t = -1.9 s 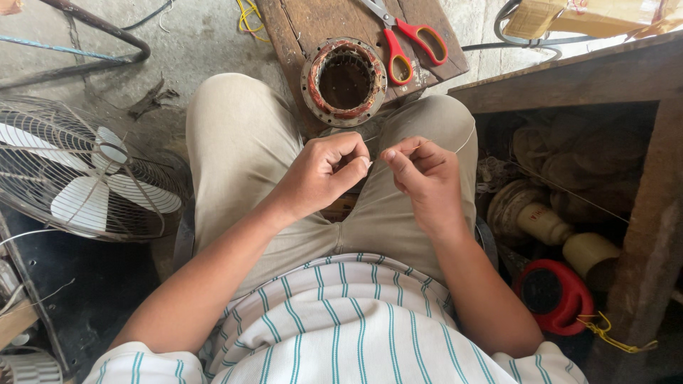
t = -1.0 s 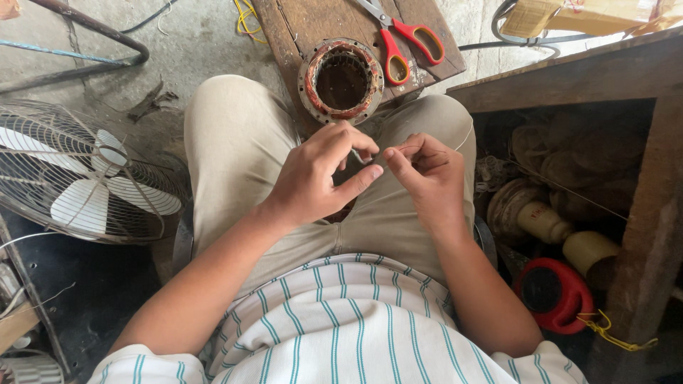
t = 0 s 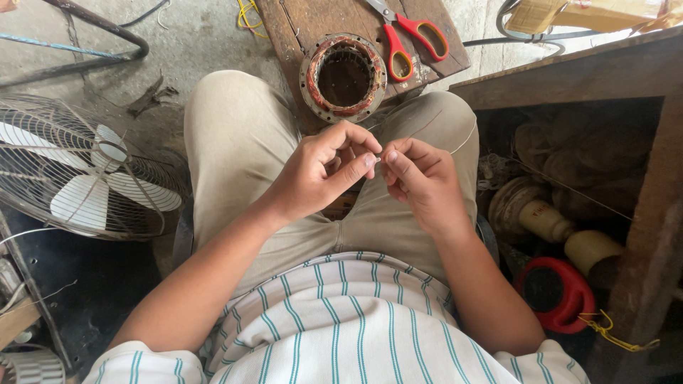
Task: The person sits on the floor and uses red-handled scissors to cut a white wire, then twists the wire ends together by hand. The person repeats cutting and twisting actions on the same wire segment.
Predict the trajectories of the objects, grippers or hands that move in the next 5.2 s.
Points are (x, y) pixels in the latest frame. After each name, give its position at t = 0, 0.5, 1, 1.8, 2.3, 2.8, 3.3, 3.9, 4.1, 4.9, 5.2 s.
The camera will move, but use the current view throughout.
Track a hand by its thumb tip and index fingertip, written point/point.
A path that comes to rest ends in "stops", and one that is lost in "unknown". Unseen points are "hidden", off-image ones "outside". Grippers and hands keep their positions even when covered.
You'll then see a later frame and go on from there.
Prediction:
left hand: (370, 161)/(371, 152) (366, 159)/(364, 147) (371, 171)/(362, 153) (368, 170)/(361, 149) (368, 173)/(353, 153) (369, 171)/(355, 157) (372, 171)/(351, 150) (379, 175)/(362, 146) (374, 163)/(365, 148) (370, 161)/(377, 164) (367, 156)/(372, 165)
right hand: (393, 154)/(385, 159) (388, 161)/(382, 175) (388, 156)/(381, 172) (389, 155)/(387, 173) (388, 157)/(401, 177) (393, 155)/(406, 175) (389, 153)/(395, 173) (390, 153)/(390, 165) (388, 153)/(386, 160) (392, 147)/(398, 161) (387, 154)/(389, 165)

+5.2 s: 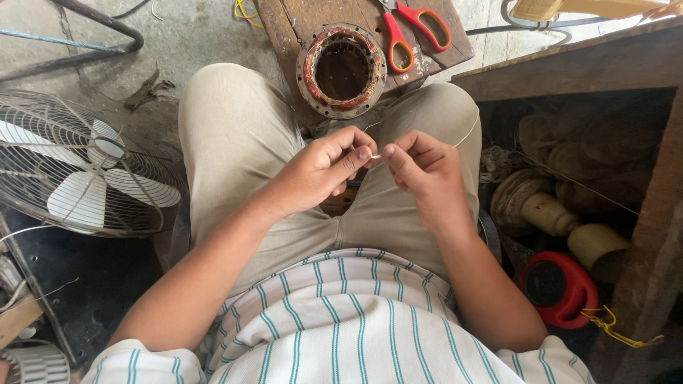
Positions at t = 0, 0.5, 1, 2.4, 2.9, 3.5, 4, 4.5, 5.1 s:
left hand: (369, 151)/(374, 160) (364, 145)/(357, 133) (366, 154)/(360, 136) (369, 154)/(367, 147) (363, 146)/(369, 141) (362, 141)/(366, 137) (365, 145)/(361, 136) (371, 152)/(365, 141) (368, 150)/(359, 139)
right hand: (389, 149)/(391, 160) (385, 160)/(385, 156) (380, 159)/(384, 153) (394, 150)/(400, 142) (401, 144)/(405, 142) (370, 164)/(376, 155) (369, 162)/(381, 168) stops

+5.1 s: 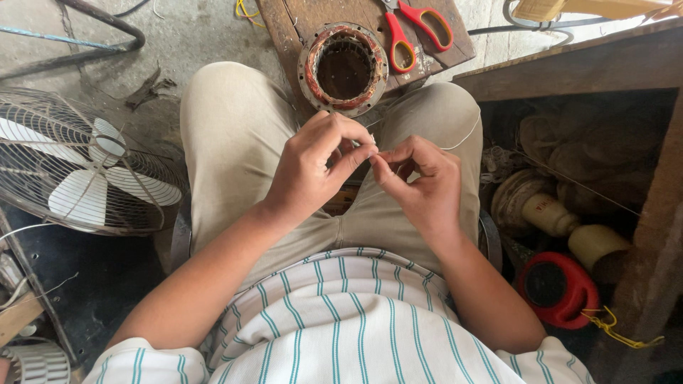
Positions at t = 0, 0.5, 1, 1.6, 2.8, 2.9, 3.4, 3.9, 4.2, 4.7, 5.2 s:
short thin copper wire: (377, 151) (376, 151) (381, 149) (381, 155) (384, 136) (382, 139) (378, 149) (380, 147) (378, 142) (372, 159) (360, 147)
left hand: (372, 150)/(362, 138) (371, 152)/(367, 144) (373, 157)/(363, 142) (371, 166)/(371, 152) (377, 163)/(374, 150) (379, 166)/(380, 153) (374, 164)/(371, 148) (374, 162)/(366, 140) (373, 162)/(369, 136) (376, 167)/(371, 149) (356, 148)/(352, 141)
right hand: (375, 160)/(386, 165) (374, 160)/(386, 165) (388, 146)/(392, 140) (407, 135)/(404, 137) (400, 137)/(378, 149) (399, 139)/(378, 148) (387, 146)/(375, 141) (399, 130)/(383, 136) (417, 126)/(387, 135) (415, 131)/(411, 155) (462, 105)/(448, 132)

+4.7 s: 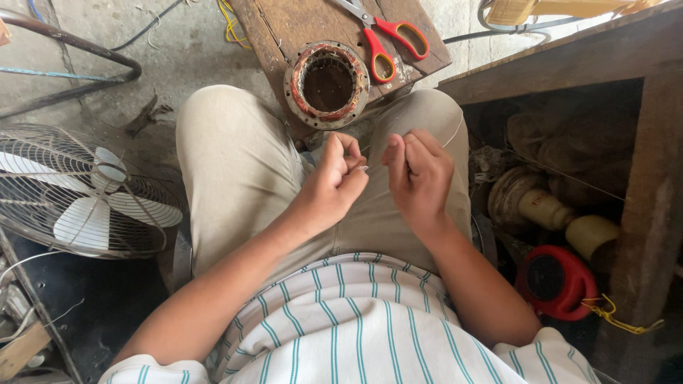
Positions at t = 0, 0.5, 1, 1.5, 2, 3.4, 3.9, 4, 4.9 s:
red-handled scissors: (378, 29) (378, 29) (378, 29) (378, 29) (378, 29) (378, 29) (378, 29) (378, 29) (394, 106)
short thin copper wire: (359, 165) (346, 155) (366, 161) (351, 159) (362, 157) (353, 153) hidden hidden hidden
left hand: (363, 173)/(357, 156) (342, 156)/(339, 150) (366, 163)/(371, 157) (362, 161)/(363, 158) (357, 156)/(356, 157) (366, 155)/(364, 153) (360, 154)/(368, 146) (356, 159)/(357, 148) (321, 121)/(331, 118)
right hand: (395, 136)/(393, 159) (436, 108)/(427, 135) (390, 133)/(401, 149) (376, 145)/(378, 144) (391, 129)/(390, 134) (473, 111)/(478, 107) (484, 92)/(487, 79) (428, 88)/(430, 68) (393, 145)/(405, 107)

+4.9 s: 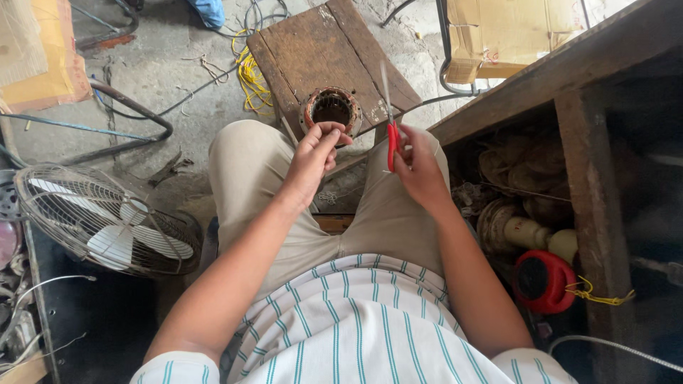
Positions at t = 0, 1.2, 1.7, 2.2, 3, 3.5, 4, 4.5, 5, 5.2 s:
red-handled scissors: (391, 123) (389, 150) (400, 155) (383, 151) (370, 160) (368, 167) (367, 160) (385, 151) (356, 160) (345, 167)
long white string-like wire: hidden (376, 168) (258, 193) (294, 230) (265, 200) (293, 218) (335, 179) (297, 174) (234, 208) (255, 202)
left hand: (336, 136)/(343, 134) (352, 163)/(350, 163) unknown
right hand: (391, 154)/(398, 126) (390, 176)/(385, 157) (400, 183)/(394, 167) (377, 180)/(374, 159) (372, 189)/(366, 166) (368, 193)/(363, 170) (370, 181)/(370, 158) (378, 166)/(378, 146) (355, 184)/(357, 161) (348, 193)/(347, 169)

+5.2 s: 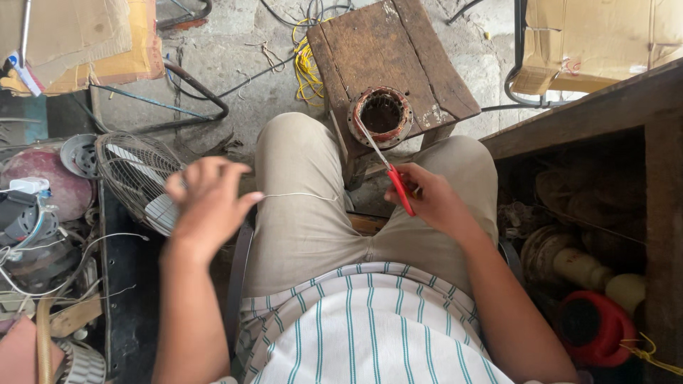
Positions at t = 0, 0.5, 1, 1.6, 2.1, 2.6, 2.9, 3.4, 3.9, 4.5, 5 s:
red-handled scissors: (390, 170) (390, 176) (406, 163) (402, 162) (403, 162) (400, 164) (400, 165) (394, 177) (389, 188) (391, 172) (394, 167)
long white string-like wire: (293, 194) (266, 199) (272, 199) (269, 196) (266, 196) (265, 194) (265, 196) (255, 191) (256, 189) (269, 193) (270, 190)
left hand: (260, 194)/(244, 166) (340, 201)/(345, 196) (364, 151)/(373, 143) (364, 140)/(365, 137) (359, 137)/(369, 132) (358, 135)/(363, 130) (355, 134)/(365, 127) (347, 131)/(362, 109) (351, 150)/(373, 124) (379, 159)/(386, 154) (377, 158)/(386, 158)
right hand: (388, 197)/(391, 172) (386, 206)/(391, 179) (401, 196)/(402, 171) (398, 194)/(398, 174) (398, 194)/(397, 173) (397, 197)/(396, 176) (397, 198)/(395, 177) (395, 212)/(387, 195) (402, 227)/(381, 205) (403, 209)/(381, 190) (411, 198)/(382, 187)

